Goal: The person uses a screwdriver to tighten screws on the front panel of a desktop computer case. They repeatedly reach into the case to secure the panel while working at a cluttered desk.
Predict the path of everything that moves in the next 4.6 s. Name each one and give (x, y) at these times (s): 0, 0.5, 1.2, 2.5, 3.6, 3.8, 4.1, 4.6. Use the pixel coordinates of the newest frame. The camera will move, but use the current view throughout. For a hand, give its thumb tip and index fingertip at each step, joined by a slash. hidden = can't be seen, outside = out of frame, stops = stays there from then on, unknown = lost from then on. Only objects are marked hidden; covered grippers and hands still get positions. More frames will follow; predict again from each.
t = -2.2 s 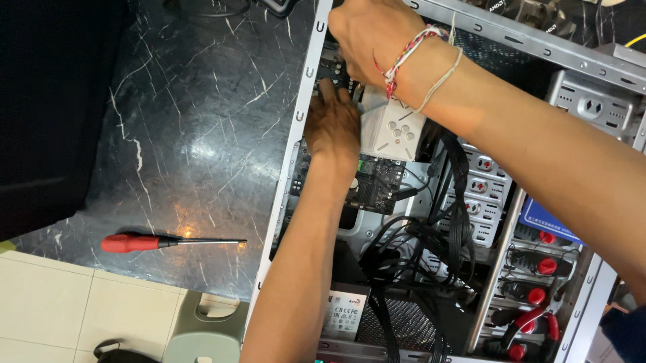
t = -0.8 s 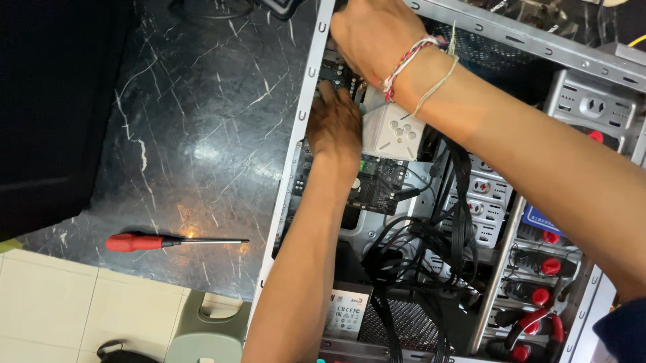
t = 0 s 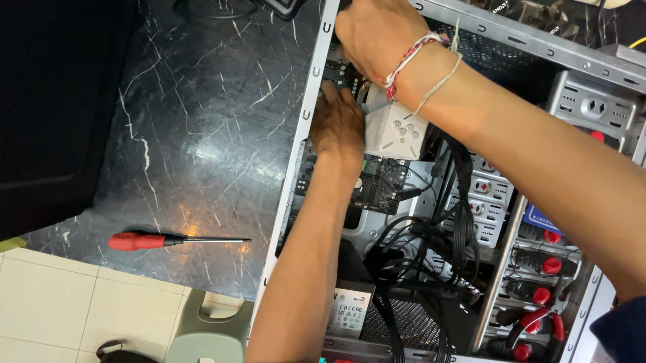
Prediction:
left hand: (347, 116)/(341, 104) (353, 110)/(342, 104) (352, 110)/(343, 105) (351, 116)/(342, 106) (348, 111)/(342, 105) (355, 110)/(343, 104) (345, 121)/(341, 105) (361, 106)/(341, 104)
right hand: (369, 41)/(364, 46) (366, 41)/(362, 47) (367, 51)/(371, 54) (363, 49)/(367, 52) (377, 46)/(367, 46) (376, 34)/(369, 52) (383, 56)/(375, 43) (409, 21)/(436, 24)

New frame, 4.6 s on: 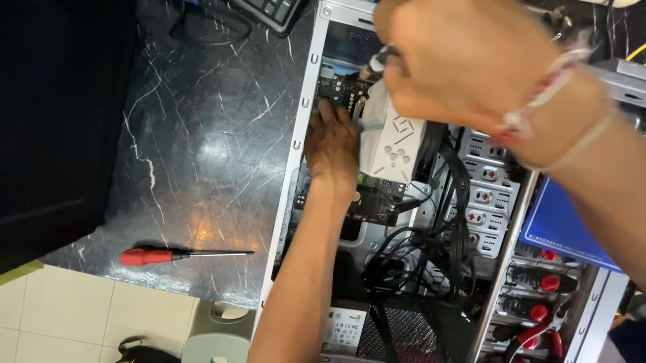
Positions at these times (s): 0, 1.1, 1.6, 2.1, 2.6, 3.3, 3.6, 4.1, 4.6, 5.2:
gray and black precision screwdriver: (384, 58) (447, 34) (442, 76) (494, 168) (565, 307) (620, 293) outside (642, 292) (639, 286) (645, 284)
left hand: (359, 122)/(339, 119) (349, 117)/(355, 125) (372, 52)/(395, 68) (461, 107)/(440, 117) (618, 247)/(626, 230) outside (645, 207)/outside outside outside outside
right hand: (393, 62)/(420, 64) (447, 42)/(450, 31) (461, 103)/(454, 82) (483, 182)/(488, 157) (563, 305)/(559, 274) (631, 320)/(606, 296) outside/(631, 296) outside/(627, 291) outside/(625, 285) outside/(627, 284)

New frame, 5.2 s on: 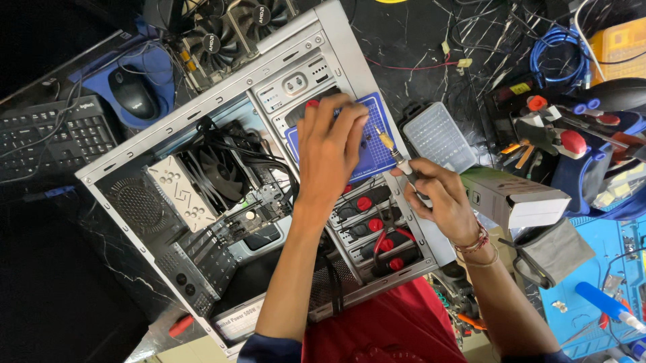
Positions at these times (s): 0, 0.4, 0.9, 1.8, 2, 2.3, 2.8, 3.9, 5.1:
gray and black precision screwdriver: (406, 168) (402, 184) (392, 217) (332, 328) (309, 305) (281, 238) (217, 134) hidden hidden
small black screw: hidden (353, 142) (344, 198) (264, 337) (255, 279) (220, 217) hidden hidden hidden
left hand: (362, 116)/(365, 115) (352, 146)/(353, 139) (345, 198)/(341, 191) (264, 328)/(260, 339) (242, 302)/(236, 292) (236, 224)/(231, 193) (251, 152)/(238, 133) (260, 163)/(224, 142) (244, 149)/(211, 135)
right hand: (419, 182)/(395, 176) (414, 193)/(396, 190) (406, 231)/(384, 224) (345, 336)/(334, 340) (325, 323)/(310, 304) (297, 255)/(282, 232) (216, 145)/(226, 133) (237, 140)/(253, 146) (246, 143)/(253, 144)

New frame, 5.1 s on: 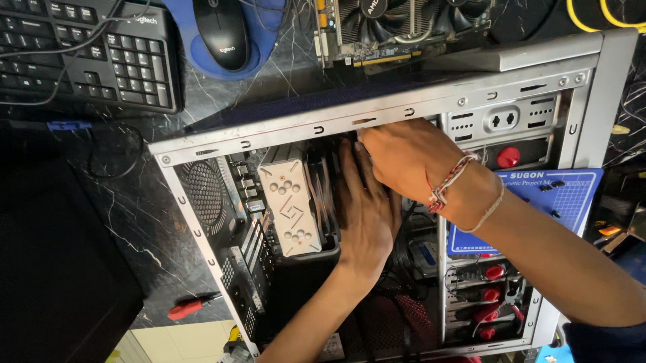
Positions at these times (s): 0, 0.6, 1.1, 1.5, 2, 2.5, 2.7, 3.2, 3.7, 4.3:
left hand: (398, 173)/(358, 140) (395, 173)/(357, 140) (396, 173)/(356, 141) (394, 176)/(358, 143) (404, 192)/(369, 151) (379, 198)/(385, 161) (348, 172)/(382, 152) (336, 159)/(361, 150) (346, 162)/(370, 157) (348, 158)/(369, 155)
right hand: (387, 158)/(392, 162) (388, 158)/(396, 166) (383, 161)/(394, 168) (368, 158)/(384, 162) (346, 148)/(358, 147) (346, 148)/(342, 146) (349, 142)/(349, 144) (342, 126)/(340, 127) (355, 138)/(347, 126) (353, 132)/(346, 123)

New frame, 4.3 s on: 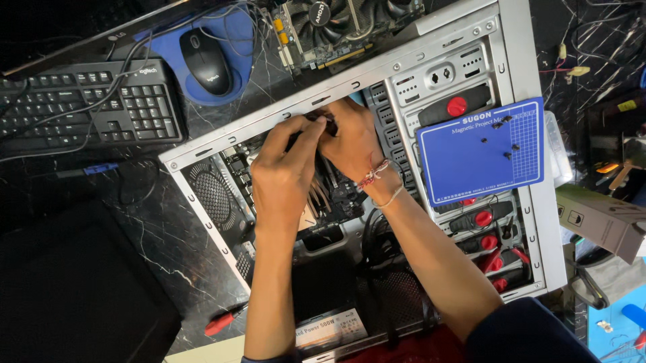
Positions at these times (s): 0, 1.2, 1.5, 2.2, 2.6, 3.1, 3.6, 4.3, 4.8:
gray and black precision screwdriver: hidden (369, 102) hidden hidden hidden hidden (370, 104) (451, 156) (455, 148)
left hand: (310, 130)/(325, 122) (338, 162)/(336, 150) (343, 158)/(331, 116) (337, 169)/(328, 135) (342, 174)/(331, 142) (346, 175)/(328, 143) (351, 175)/(335, 141) (340, 168)/(346, 138) (353, 167)/(358, 154)
right hand: (321, 117)/(313, 111) (353, 105)/(355, 92) (349, 103)/(352, 85) (346, 102)/(351, 103) (347, 108)/(351, 114) (359, 98)/(357, 104) (350, 109)/(355, 112) (459, 153)/(469, 144) (473, 146)/(479, 135)

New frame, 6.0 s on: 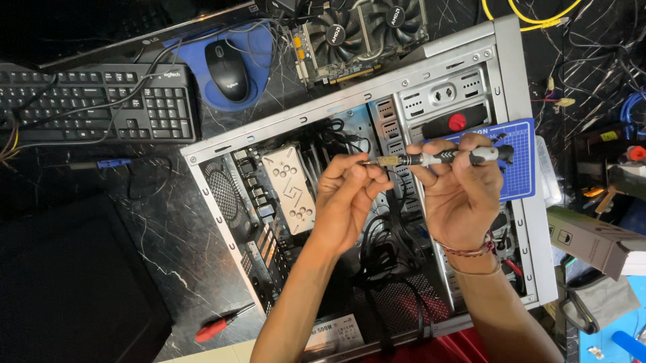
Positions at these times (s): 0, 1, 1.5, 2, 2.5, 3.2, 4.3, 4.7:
gray and black precision screwdriver: (444, 157) (431, 160) (433, 160) (439, 160) (441, 160) (446, 159) (441, 148) (389, 128)
small black screw: (362, 162) (346, 157) (348, 156) (353, 158) (358, 159) (361, 159) (357, 141) hidden
left hand: (359, 170)/(366, 157) (346, 161)/(352, 154) (349, 162)/(352, 152) (349, 163)/(354, 153) (353, 162)/(359, 153) (357, 163)/(362, 152) (373, 184)/(373, 151) (360, 190)/(359, 145)
right hand: (462, 156)/(463, 147) (444, 158)/(451, 151) (448, 157)/(454, 151) (456, 157)/(460, 150) (459, 157)/(462, 151) (461, 156)/(466, 148) (428, 143)/(437, 137) (374, 126)/(382, 125)

